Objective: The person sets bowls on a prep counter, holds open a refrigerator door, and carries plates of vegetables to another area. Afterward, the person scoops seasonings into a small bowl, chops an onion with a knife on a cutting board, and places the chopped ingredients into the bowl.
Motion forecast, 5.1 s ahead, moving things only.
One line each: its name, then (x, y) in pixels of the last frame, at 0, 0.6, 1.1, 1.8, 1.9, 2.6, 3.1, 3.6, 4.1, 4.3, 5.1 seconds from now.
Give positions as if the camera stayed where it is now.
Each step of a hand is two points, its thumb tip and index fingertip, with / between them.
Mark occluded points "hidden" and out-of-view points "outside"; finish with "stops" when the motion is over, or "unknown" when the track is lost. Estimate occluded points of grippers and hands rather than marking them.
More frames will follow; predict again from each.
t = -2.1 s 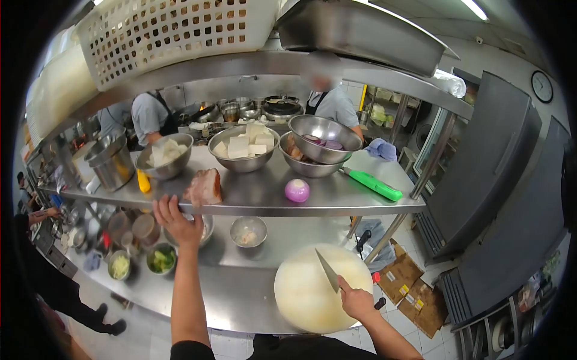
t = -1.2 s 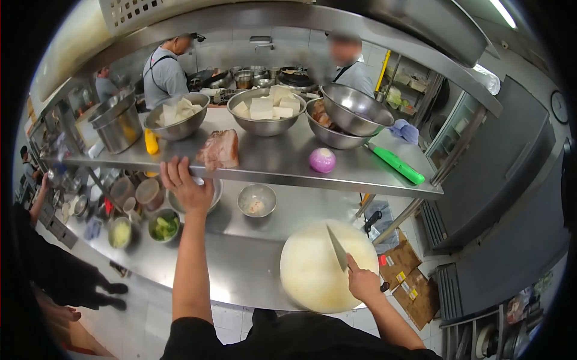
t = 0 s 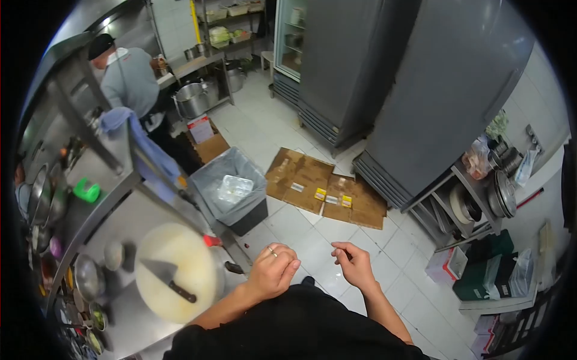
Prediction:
gray refrigerator door with white lining: (332, 63) (332, 63) (332, 63) (342, 18) (334, 18) (267, 21) (270, 22) (276, 12) (272, 6) (271, 5) (274, 16)
left hand: (294, 257)/(294, 255) (291, 139)/(292, 131) (284, 91)/(283, 91) (315, 64)/(313, 60) (320, 64)/(317, 57) (255, 51)/(247, 51) (246, 50)/(240, 53) (246, 50)/(240, 53) (249, 49)/(242, 53) (248, 51)/(242, 51) (247, 47)/(244, 47)
right hand: (338, 247)/(334, 241) (342, 120)/(339, 117) (364, 35)/(366, 34) (349, 32)/(356, 33) (347, 39)/(348, 38) (307, 69)/(308, 71) (303, 85)/(304, 89) (319, 130)/(318, 134) (309, 140)/(311, 144) (311, 137)/(312, 143) (274, 102)/(276, 107)

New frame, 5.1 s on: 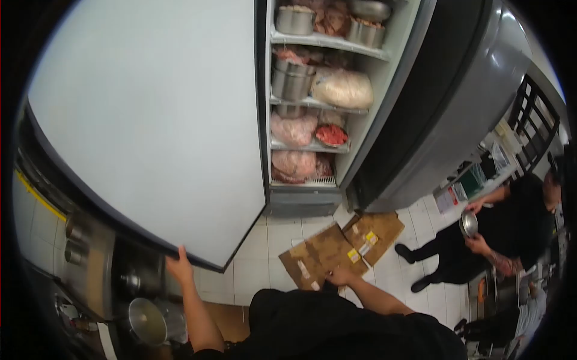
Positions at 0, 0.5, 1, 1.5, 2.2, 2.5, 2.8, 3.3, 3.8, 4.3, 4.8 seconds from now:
gray refrigerator door with white lining: (158, 121) (171, 158) (174, 173) (177, 184) (179, 177) (176, 171) (173, 165) (171, 161) (170, 161) (185, 168) (182, 156)
left hand: (181, 243)/(170, 243) (180, 240)/(173, 244) (181, 240)/(175, 248) (181, 239)/(174, 246) (187, 244)/(180, 249) (190, 247)/(182, 251) (194, 249)/(184, 251) (194, 250)/(183, 251) (195, 251)/(187, 253) (204, 254)/(198, 258) (222, 257)/(216, 265)
right hand: (326, 276)/(328, 275) (353, 311)/(356, 311) (336, 295)/(337, 293) (340, 306)/(341, 304) (340, 307)/(340, 305) (343, 309)/(344, 310) (343, 312)/(342, 312) (346, 312)/(346, 311) (344, 307)/(344, 306) (354, 301)/(352, 304) (376, 282)/(376, 285)

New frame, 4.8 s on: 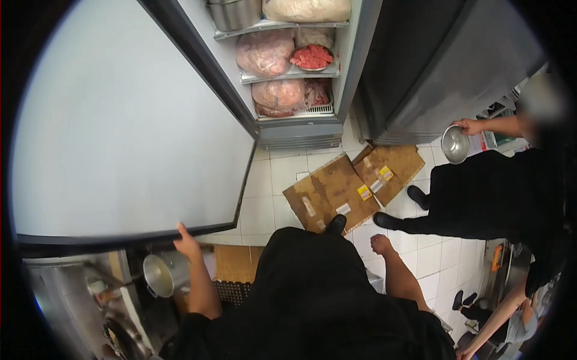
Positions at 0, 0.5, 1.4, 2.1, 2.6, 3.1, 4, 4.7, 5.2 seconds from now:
gray refrigerator door with white lining: (131, 130) (115, 134) (123, 149) (122, 144) (123, 138) (123, 142) (120, 143) (118, 140) (148, 133)
left hand: (179, 220)/(181, 226) (180, 222)/(176, 222) (167, 221)/(163, 221) (170, 222)/(167, 223) (170, 222)/(166, 222) (170, 223)/(166, 223) (169, 222)/(164, 221) (170, 222)/(165, 221) (183, 218)/(185, 217)
right hand: (371, 238)/(371, 241) (338, 268)/(337, 270) (299, 298)/(300, 297) (300, 299)/(303, 300) (300, 300)/(300, 300) (305, 297)/(307, 298) (307, 295)/(310, 295) (309, 294)/(311, 294) (316, 292)/(316, 290)

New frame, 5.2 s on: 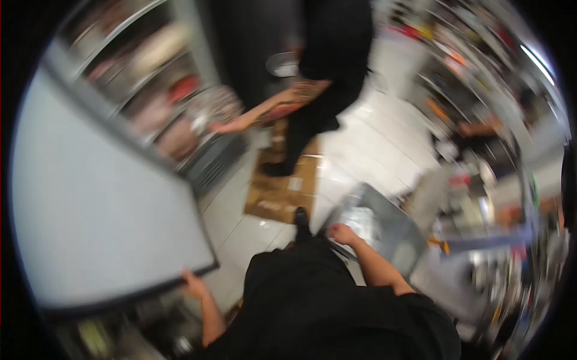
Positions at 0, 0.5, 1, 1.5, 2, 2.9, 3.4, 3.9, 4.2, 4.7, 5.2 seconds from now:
gray refrigerator door with white lining: (108, 211) (162, 185) (133, 184) (119, 182) (119, 182) (119, 182) (62, 198) (126, 222) (180, 96) hidden hidden
steel pot of pale food: (481, 186) (481, 186) (482, 182) (491, 181) (485, 160) (167, 105) hidden hidden hidden hidden hidden
left hand: (182, 267)/(184, 271) (229, 242)/(228, 249) (243, 228)/(241, 237) (237, 223)/(232, 232) (241, 224)/(238, 230) (216, 279)/(219, 278) (179, 282)/(180, 277) (217, 254)/(220, 253) (237, 170)/(237, 175) (303, 102)/(298, 105) (380, 80)/(379, 80)
right hand: (330, 228)/(329, 228) (427, 183)/(424, 180) (485, 168)/(480, 168) (476, 159)/(473, 159) (472, 157)/(469, 157) (179, 99)/(179, 99) (137, 96)/(139, 91) (273, 131)/(274, 132) (355, 114)/(355, 118) (394, 129)/(392, 135) (427, 135)/(425, 137)

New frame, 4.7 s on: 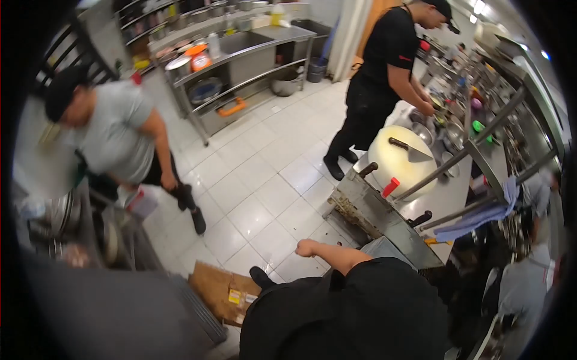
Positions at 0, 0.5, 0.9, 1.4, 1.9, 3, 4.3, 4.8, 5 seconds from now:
left hand: (254, 353)/(252, 352) (207, 227)/(204, 223) (227, 167)/(227, 169) (232, 120)/(231, 123) (273, 66)/(272, 67) (329, 46)/(328, 47) (406, 61)/(406, 63) (446, 84)/(447, 87) (451, 91)/(451, 93)
right hand: (296, 249)/(301, 252) (307, 193)/(306, 194) (318, 152)/(315, 155) (324, 134)/(323, 137) (327, 86)/(325, 90) (364, 71)/(363, 73) (446, 83)/(447, 85) (461, 103)/(462, 106) (461, 103)/(463, 105)

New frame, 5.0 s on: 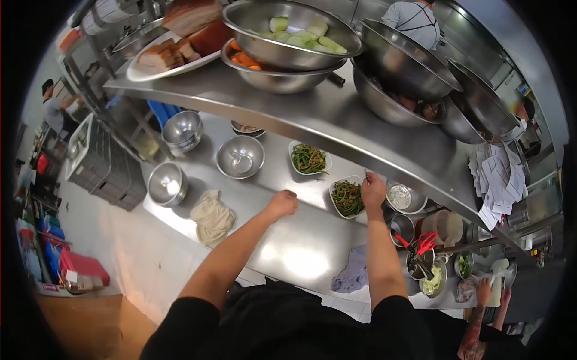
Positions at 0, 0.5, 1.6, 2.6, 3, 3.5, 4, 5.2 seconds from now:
white square dish of green beans: (348, 197) (350, 197) (97, 238) (54, 206) (57, 198) (44, 206) (33, 224) hidden
white square dish of green beans: (309, 158) (307, 163) (70, 238) (49, 238) (39, 226) (38, 228) (34, 229) hidden
left hand: (297, 200)/(297, 197) (300, 169)/(301, 177) (75, 252)/(78, 249) (52, 247)/(53, 245) (41, 234)/(43, 233) (40, 234)/(41, 232) (35, 233)/(36, 232) (49, 200)/(51, 201)
right hand: (365, 179)/(368, 173) (366, 202)/(363, 205) (98, 233)/(99, 236) (52, 201)/(53, 203) (56, 194)/(57, 197) (42, 201)/(43, 203) (32, 220)/(32, 222) (55, 205)/(57, 208)

